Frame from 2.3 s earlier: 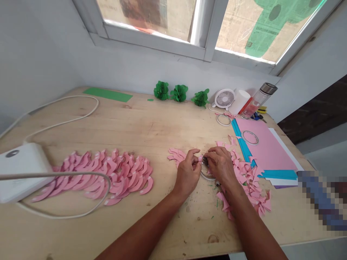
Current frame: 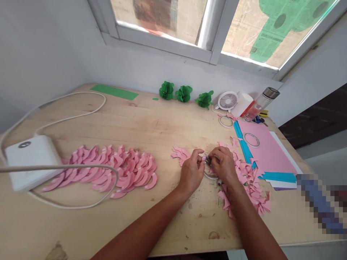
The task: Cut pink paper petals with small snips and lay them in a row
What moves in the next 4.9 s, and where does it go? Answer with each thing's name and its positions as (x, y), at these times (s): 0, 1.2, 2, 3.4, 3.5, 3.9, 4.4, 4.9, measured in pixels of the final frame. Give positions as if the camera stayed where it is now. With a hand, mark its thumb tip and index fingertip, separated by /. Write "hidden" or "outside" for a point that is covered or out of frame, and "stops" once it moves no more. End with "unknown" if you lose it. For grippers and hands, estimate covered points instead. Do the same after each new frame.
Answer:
small snips: (209, 160) (208, 161) (208, 161) (209, 162) (209, 162) (209, 162) (211, 165) (212, 167)

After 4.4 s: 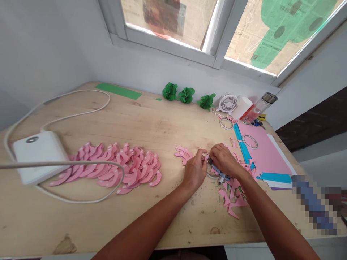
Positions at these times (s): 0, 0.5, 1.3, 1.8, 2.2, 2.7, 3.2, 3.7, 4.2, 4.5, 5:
left hand: (204, 162)/(208, 153) (205, 162)/(209, 154) (204, 162)/(209, 154) (205, 163)/(209, 154) (205, 163)/(209, 154) (205, 163)/(209, 155) (206, 158)/(206, 150) (206, 156)/(202, 148) stops
right hand: (213, 157)/(212, 159) (211, 157)/(209, 160) (212, 157)/(211, 159) (213, 157)/(211, 158) (212, 157)/(211, 159) (214, 151)/(213, 154) (214, 150)/(213, 150) (209, 156)/(208, 157) stops

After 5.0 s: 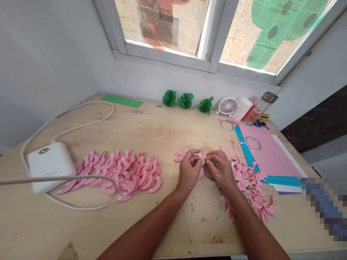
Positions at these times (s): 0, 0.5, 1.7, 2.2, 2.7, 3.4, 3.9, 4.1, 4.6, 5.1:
left hand: (204, 160)/(201, 152) (204, 160)/(200, 152) (204, 159)/(198, 151) (205, 159)/(198, 150) (206, 160)/(201, 152) (205, 160)/(202, 154) (206, 162)/(205, 156) (207, 163)/(205, 158) (206, 162)/(205, 162) (208, 162)/(207, 163)

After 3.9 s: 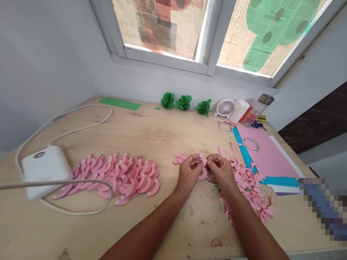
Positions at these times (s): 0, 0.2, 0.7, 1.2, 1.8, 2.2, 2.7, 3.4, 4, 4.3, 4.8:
left hand: (205, 164)/(203, 158) (205, 165)/(204, 160) (205, 164)/(203, 164) (207, 164)/(206, 164) (205, 161)/(205, 165) (205, 163)/(205, 166) (205, 163)/(204, 167) stops

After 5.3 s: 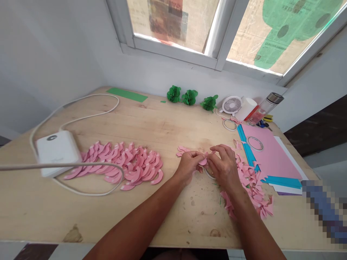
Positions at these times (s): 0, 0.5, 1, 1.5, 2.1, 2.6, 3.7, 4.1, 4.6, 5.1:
pink paper petal: (204, 160) (204, 159) (205, 157) (208, 153) (209, 152) stops

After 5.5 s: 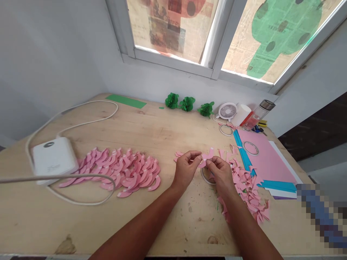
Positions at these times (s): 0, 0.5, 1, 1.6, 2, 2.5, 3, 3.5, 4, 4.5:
left hand: (202, 157)/(202, 155) (202, 157)/(201, 161) (204, 158)/(204, 161) (204, 159)/(203, 162) (203, 158)/(202, 162) (205, 158)/(203, 163) (205, 159)/(204, 163) (206, 162)/(203, 156) (204, 159)/(199, 153) (205, 162)/(202, 156)
right hand: (207, 160)/(209, 165) (208, 161)/(207, 163) (208, 163)/(205, 160) (208, 164)/(205, 163) (208, 164)/(206, 164) (209, 164)/(205, 164) (209, 164)/(206, 164) (209, 164)/(210, 157) (209, 163)/(208, 161) (207, 164)/(206, 163)

